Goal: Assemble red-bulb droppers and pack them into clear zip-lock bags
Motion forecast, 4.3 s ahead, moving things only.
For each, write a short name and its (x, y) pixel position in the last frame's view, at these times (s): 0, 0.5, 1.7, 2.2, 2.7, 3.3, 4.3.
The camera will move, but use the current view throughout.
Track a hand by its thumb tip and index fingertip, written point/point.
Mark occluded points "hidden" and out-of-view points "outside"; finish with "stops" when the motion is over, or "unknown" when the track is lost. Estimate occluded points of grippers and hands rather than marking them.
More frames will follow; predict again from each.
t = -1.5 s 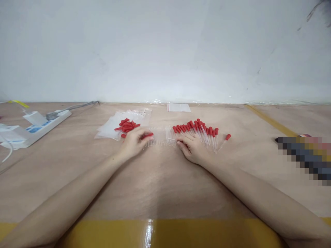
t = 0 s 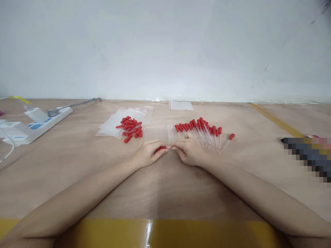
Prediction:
red rubber bulb: hidden hidden hidden hidden (138, 125) (159, 142) (164, 149)
clear dropper tube: hidden hidden hidden hidden hidden (186, 121) (175, 148)
left hand: (167, 150)/(166, 150) (168, 150)/(168, 148) (135, 134)/(131, 132) (143, 133)/(139, 132) (140, 127)/(139, 125) (164, 144)/(162, 143) (166, 151)/(168, 150)
right hand: (174, 148)/(172, 150) (173, 147)/(173, 152) (179, 133)/(180, 136) (173, 135)/(178, 136) (176, 136)/(178, 136) (188, 126)/(186, 123) (181, 148)/(177, 148)

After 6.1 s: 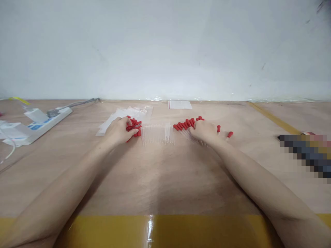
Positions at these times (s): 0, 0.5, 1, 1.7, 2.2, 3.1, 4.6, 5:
red rubber bulb: hidden hidden hidden (127, 131) (164, 142) (164, 148) hidden hidden
clear dropper tube: hidden hidden (175, 137) (186, 137) (175, 139) (176, 146) hidden hidden
left hand: (137, 130)/(131, 127) (135, 132)/(132, 130) (130, 135)/(127, 136) (128, 136)/(131, 132) (167, 146)/(167, 143) (167, 149)/(170, 149) (133, 131)/(128, 130) (136, 129)/(134, 128)
right hand: (193, 127)/(196, 130) (170, 134)/(176, 134) (174, 134)/(179, 139) (185, 135)/(188, 138) (179, 143)/(174, 141) (179, 147)/(173, 146) (193, 126)/(200, 129) (168, 125)/(173, 127)

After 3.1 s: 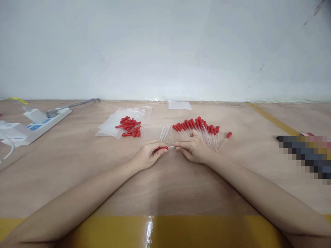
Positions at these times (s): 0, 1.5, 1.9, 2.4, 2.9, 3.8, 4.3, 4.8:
red rubber bulb: hidden hidden hidden hidden hidden (161, 145) (164, 152) (162, 153)
left hand: (166, 150)/(169, 149) (132, 132)/(127, 131) (135, 130)/(133, 129) (134, 128)/(134, 131) (130, 121)/(131, 121) (165, 148)/(165, 146) (166, 155)/(167, 155) (166, 155)/(165, 155)
right hand: (178, 148)/(173, 147) (192, 126)/(199, 130) (167, 126)/(173, 128) (168, 131)/(169, 135) (168, 128)/(169, 131) (177, 149)/(173, 148) (177, 150)/(174, 151) (176, 152)/(176, 155)

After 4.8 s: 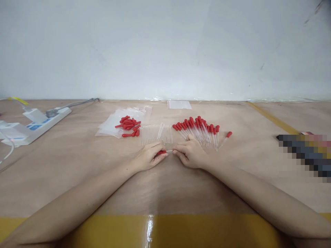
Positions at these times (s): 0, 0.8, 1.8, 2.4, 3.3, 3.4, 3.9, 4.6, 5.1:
red rubber bulb: hidden hidden hidden hidden (163, 138) (164, 137) (160, 140) (161, 146) (161, 147)
clear dropper tube: hidden hidden hidden hidden (177, 135) (177, 137) (173, 142) (173, 145) (172, 146)
left hand: (166, 154)/(165, 154) (168, 152)/(169, 147) (135, 130)/(132, 133) (133, 132)/(131, 133) (163, 143)/(161, 138) (163, 143)/(161, 139) (164, 142)/(165, 140) (165, 147)/(166, 147) (165, 149)/(166, 148)
right hand: (176, 151)/(176, 154) (171, 146)/(171, 157) (182, 127)/(186, 130) (169, 132)/(171, 133) (183, 138)/(182, 138) (181, 139)/(181, 139) (176, 145)/(176, 145) (176, 144)/(173, 145) (171, 146)/(172, 152)

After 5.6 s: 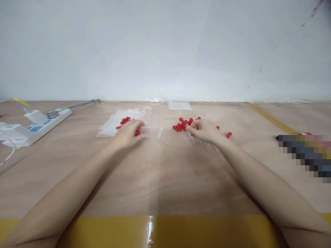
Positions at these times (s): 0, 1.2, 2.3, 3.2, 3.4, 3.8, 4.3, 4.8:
red rubber bulb: hidden (147, 130) (159, 140) (160, 147) (160, 144) (185, 120) hidden hidden
clear dropper tube: hidden hidden (171, 141) (171, 147) (170, 145) (192, 127) hidden hidden
red rubber bulb: hidden hidden (137, 134) (137, 134) (137, 134) (135, 134) (133, 134) (133, 128)
left hand: (148, 136)/(145, 127) (149, 131)/(146, 126) (161, 143)/(162, 140) (164, 149)/(165, 149) (164, 147)/(165, 146) (140, 132)/(138, 131) (139, 134)/(138, 133) (135, 130)/(136, 124)
right hand: (188, 128)/(191, 134) (167, 134)/(169, 138) (174, 144)/(173, 145) (171, 146)/(170, 151) (169, 146)/(168, 150) (190, 125)/(192, 132) (176, 128)/(181, 132) (165, 133)/(167, 134)

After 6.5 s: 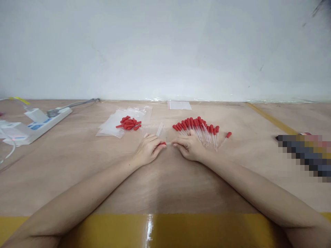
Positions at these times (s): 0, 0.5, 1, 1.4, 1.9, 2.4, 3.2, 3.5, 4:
red rubber bulb: (162, 144) (162, 147) (165, 134) hidden hidden hidden hidden hidden hidden
clear dropper tube: hidden hidden hidden hidden hidden hidden (171, 133) (173, 135) (183, 130)
pile of red rubber bulbs: (129, 124) (129, 124) (129, 124) (129, 124) (131, 124) (140, 126) (145, 126) (144, 127) (141, 127)
left hand: (166, 146)/(164, 146) (166, 148)/(165, 149) (158, 145)/(151, 124) (138, 131)/(137, 131) (128, 119)/(125, 112) (142, 121)/(141, 121) (146, 120)/(143, 123) (142, 119)/(139, 124) (159, 134)/(159, 130)
right hand: (176, 144)/(172, 144) (171, 146)/(172, 152) (174, 138)/(173, 143) (186, 126)/(188, 128) (172, 130)/(176, 131) (166, 133)/(168, 128) (173, 133)/(172, 127) (174, 131)/(174, 127) (185, 131)/(180, 128)

